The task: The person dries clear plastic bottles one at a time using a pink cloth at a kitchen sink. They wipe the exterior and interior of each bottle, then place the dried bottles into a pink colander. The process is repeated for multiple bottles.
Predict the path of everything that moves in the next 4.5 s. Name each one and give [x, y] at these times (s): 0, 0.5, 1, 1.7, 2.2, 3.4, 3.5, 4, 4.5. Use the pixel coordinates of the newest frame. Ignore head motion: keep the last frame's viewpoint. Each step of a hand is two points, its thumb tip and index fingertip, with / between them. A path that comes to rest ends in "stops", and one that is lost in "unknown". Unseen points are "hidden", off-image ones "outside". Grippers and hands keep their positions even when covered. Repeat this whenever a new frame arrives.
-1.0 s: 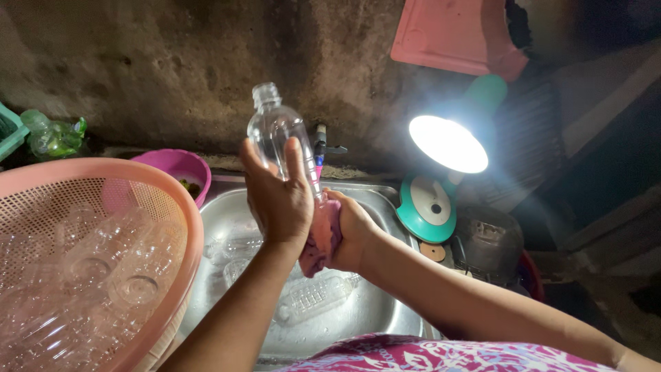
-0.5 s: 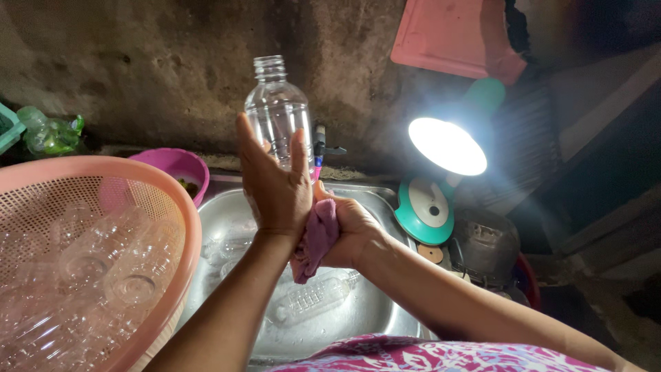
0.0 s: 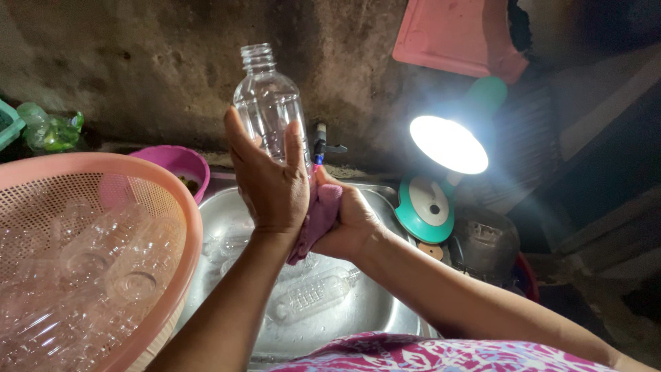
pink cloth: [318, 220] [317, 231] [322, 216] [331, 221] [318, 241] [329, 207] [329, 206] [329, 205] [345, 202]
clear plastic bottle: [275, 129] [270, 126] [281, 150] [295, 162] [302, 152] [105, 164] [99, 171] [119, 222] [63, 243]
left hand: [297, 126]/[226, 108] [296, 127]/[226, 106] [296, 136]/[247, 133] [300, 141]/[248, 133] [326, 158]/[261, 124] [139, 172]/[57, 148] [132, 183]/[55, 160] [105, 191]/[42, 188] [218, 154]/[197, 145]
right hand: [322, 161]/[305, 175] [309, 180]/[299, 199] [319, 147]/[302, 165] [333, 177]/[303, 187] [318, 180]/[309, 207] [327, 165]/[320, 174] [327, 164]/[321, 175] [328, 163]/[322, 173] [352, 167]/[330, 178]

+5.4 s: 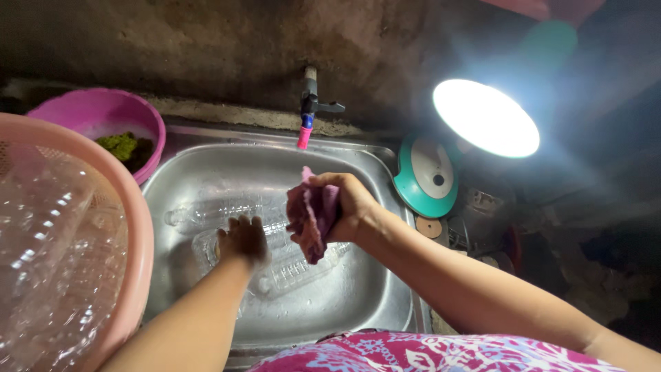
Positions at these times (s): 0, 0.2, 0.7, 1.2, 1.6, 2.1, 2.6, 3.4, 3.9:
pink cloth: [311, 215] [301, 218] [308, 216] [328, 183] [294, 183] [309, 197] [312, 170] [334, 132] [322, 137]
clear plastic bottle: [271, 235] [271, 235] [264, 223] [281, 189] [287, 201] [281, 172] [284, 163] [308, 174] [308, 170]
left hand: [255, 247]/[250, 222] [249, 239]/[244, 207] [260, 254]/[244, 214] [268, 173]/[262, 167] [269, 133]/[284, 148] [240, 105]/[254, 120] [277, 105]/[268, 132] [336, 162]/[275, 140] [284, 109]/[286, 129]
right hand: [308, 178]/[295, 191] [299, 186]/[283, 198] [305, 186]/[291, 195] [310, 164]/[311, 167] [280, 153]/[286, 121] [293, 153]/[286, 155] [294, 124]/[295, 125] [301, 90]/[301, 105] [311, 72]/[289, 116]

